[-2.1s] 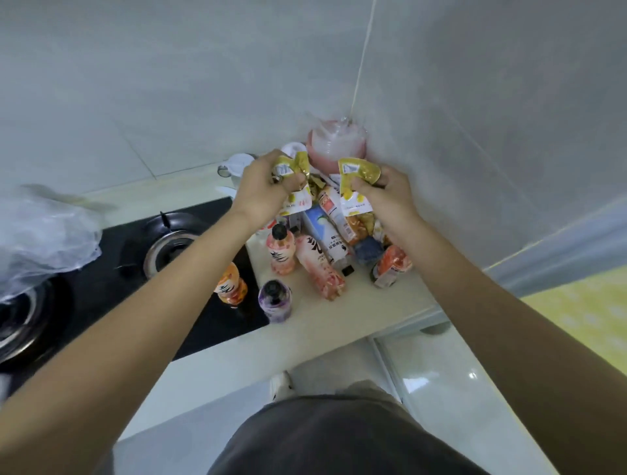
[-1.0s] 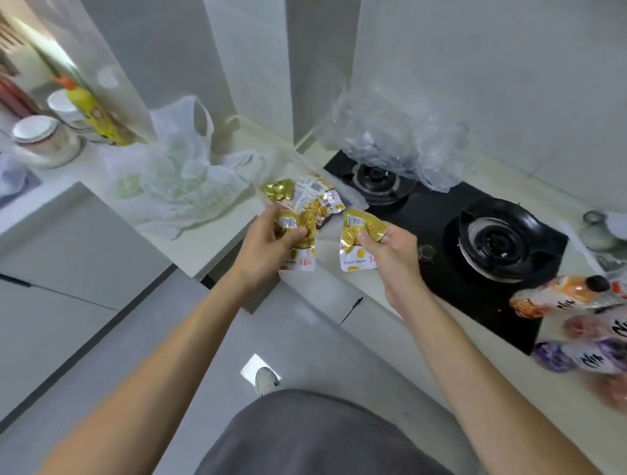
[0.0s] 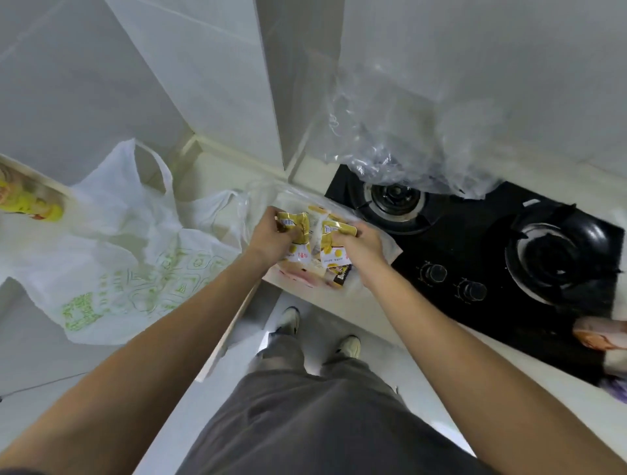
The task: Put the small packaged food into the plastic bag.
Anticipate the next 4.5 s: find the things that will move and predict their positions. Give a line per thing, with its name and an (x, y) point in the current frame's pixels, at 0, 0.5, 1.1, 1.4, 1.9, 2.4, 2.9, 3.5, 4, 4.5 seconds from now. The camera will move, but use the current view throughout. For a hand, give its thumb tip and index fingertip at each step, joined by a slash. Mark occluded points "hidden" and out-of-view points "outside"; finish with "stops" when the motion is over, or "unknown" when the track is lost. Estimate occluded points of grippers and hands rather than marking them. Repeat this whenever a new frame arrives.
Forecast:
gold and white snack pouch: (296, 236) (309, 243) (299, 259) stops
gold and white snack pouch: (336, 243) (331, 253) (338, 256) stops
left hand: (298, 230)/(287, 221) (306, 230)/(307, 208) (599, 344)/(608, 304) outside outside outside outside outside outside outside
right hand: (329, 237)/(337, 228) (343, 241)/(351, 229) (613, 362)/outside outside outside outside outside outside outside outside

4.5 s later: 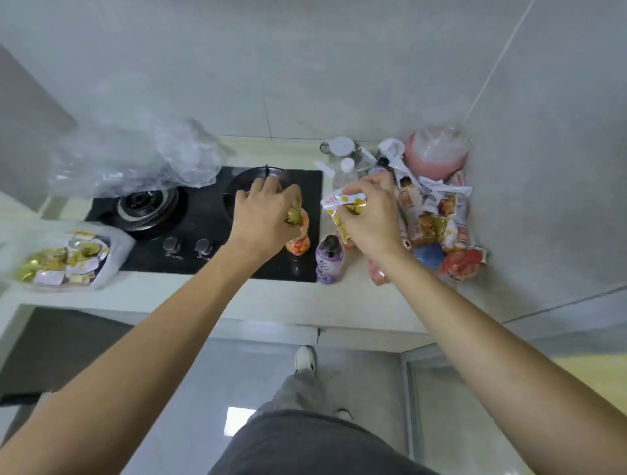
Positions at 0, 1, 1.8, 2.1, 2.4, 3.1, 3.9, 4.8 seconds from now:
gold and white snack pouch: (294, 214) outside (57, 249) (55, 249) hidden hidden hidden hidden
gold and white snack pouch: (345, 211) (7, 291) (29, 237) (10, 234) outside (6, 257) hidden hidden
white stick sachet: (446, 188) (446, 188) (446, 188) (446, 188) (446, 188) (446, 188) (446, 188) (430, 184)
left hand: (293, 228)/(293, 199) outside (33, 252)/(36, 234) (25, 255)/(35, 227) (16, 245)/(29, 223) (190, 236)/(202, 202) (406, 202)/(408, 180) (436, 201)/(429, 197)
right hand: (344, 211)/(345, 197) (28, 290)/(30, 277) (51, 249)/(54, 239) (44, 249)/(54, 237) (30, 241)/(52, 225) (203, 246)/(231, 219) (440, 207)/(456, 190) (444, 193)/(443, 184)

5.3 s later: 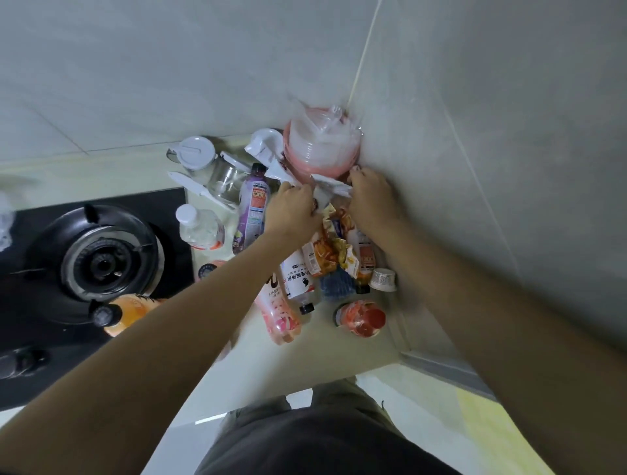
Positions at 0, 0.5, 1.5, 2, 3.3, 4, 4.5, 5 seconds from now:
white stick sachet with brown logo: (319, 198) (268, 234) outside outside outside outside outside hidden
white stick sachet: (332, 185) (319, 224) outside outside outside outside outside hidden
left hand: (312, 211)/(305, 206) (266, 249)/(261, 224) outside outside outside outside outside outside
right hand: (345, 196)/(349, 186) (334, 242)/(325, 230) outside outside outside outside outside outside

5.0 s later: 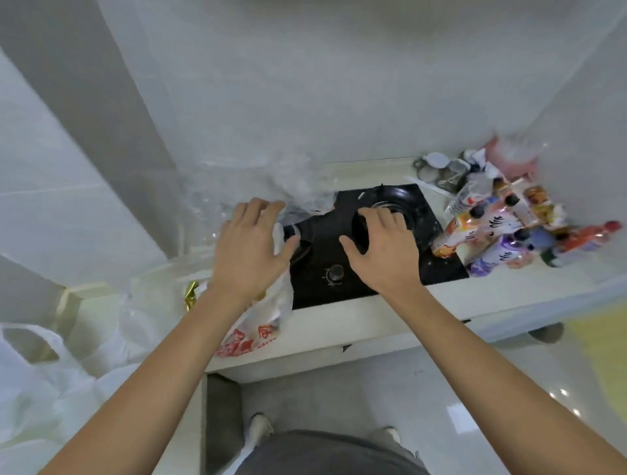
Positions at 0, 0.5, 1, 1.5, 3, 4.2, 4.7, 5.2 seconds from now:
white stick sachet: hidden (497, 172) (497, 172) (497, 172) (535, 158) (393, 311) (210, 331) (187, 292)
gold and white snack pouch: (556, 215) hidden hidden hidden (587, 168) (463, 293) (263, 317) (216, 283)
left hand: (292, 236)/(280, 206) (518, 239)/(506, 210) (556, 200)/(545, 181) (553, 186)/(547, 175) (527, 159)/(521, 159) (406, 329)/(402, 337) (216, 344)/(212, 357) (186, 294)/(181, 308)
right hand: (345, 238)/(364, 215) (551, 243)/(564, 226) (589, 217)/(600, 200) (579, 195)/(577, 180) (577, 173)/(575, 171) (425, 279)/(425, 274) (251, 299)/(247, 293) (215, 272)/(206, 268)

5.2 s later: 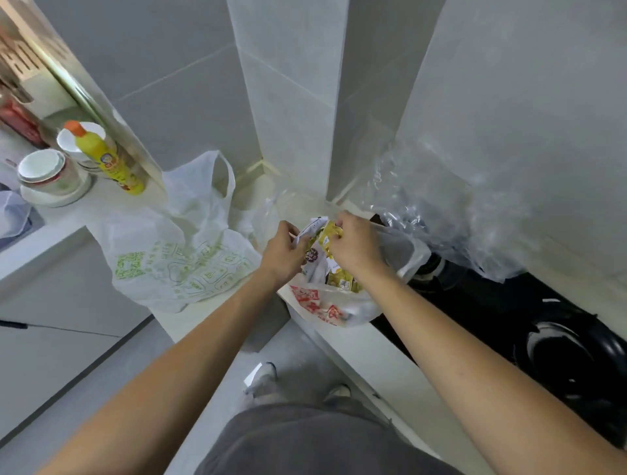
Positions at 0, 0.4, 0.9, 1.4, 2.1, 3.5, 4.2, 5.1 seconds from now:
gold and white snack pouch: (332, 245) (344, 277) stops
left hand: (308, 232)/(297, 237) (321, 242)/(320, 226) (450, 309)/(462, 269) outside outside outside outside outside
right hand: (340, 236)/(338, 226) (346, 231)/(349, 223) (491, 352)/(526, 340) outside outside outside outside outside

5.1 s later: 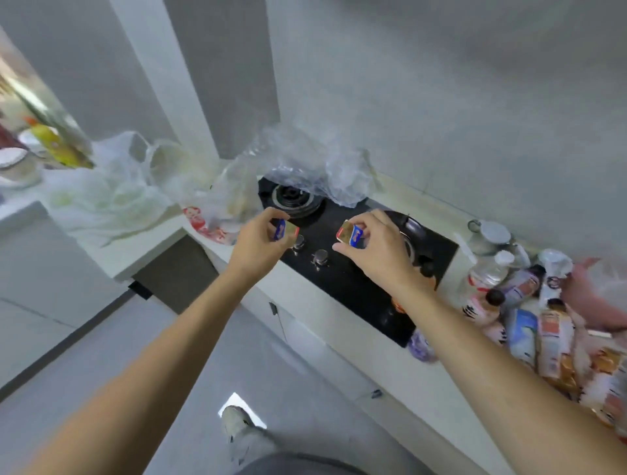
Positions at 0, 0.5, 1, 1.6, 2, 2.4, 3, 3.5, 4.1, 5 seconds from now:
small blue-labelled snack pack: (284, 231) (121, 203) (151, 154) (147, 152) (145, 150) hidden hidden hidden hidden hidden
small blue-labelled snack pack: (351, 235) (200, 206) (200, 169) (221, 179) (221, 179) hidden hidden hidden hidden hidden
left hand: (295, 234)/(290, 218) (157, 223)/(146, 202) (178, 175)/(169, 162) (187, 161)/(192, 147) (221, 183)/(233, 168) (309, 281)/(328, 258) (430, 371)/(448, 350) (537, 352)/(545, 337) (574, 320)/(577, 303) (572, 272)/(562, 255)
right hand: (333, 248)/(349, 229) (179, 216)/(198, 200) (188, 174)/(202, 159) (199, 157)/(212, 154) (231, 191)/(251, 188) (324, 301)/(349, 304) (466, 424)/(496, 431) (614, 395)/outside (623, 348)/outside (586, 334)/(601, 331)

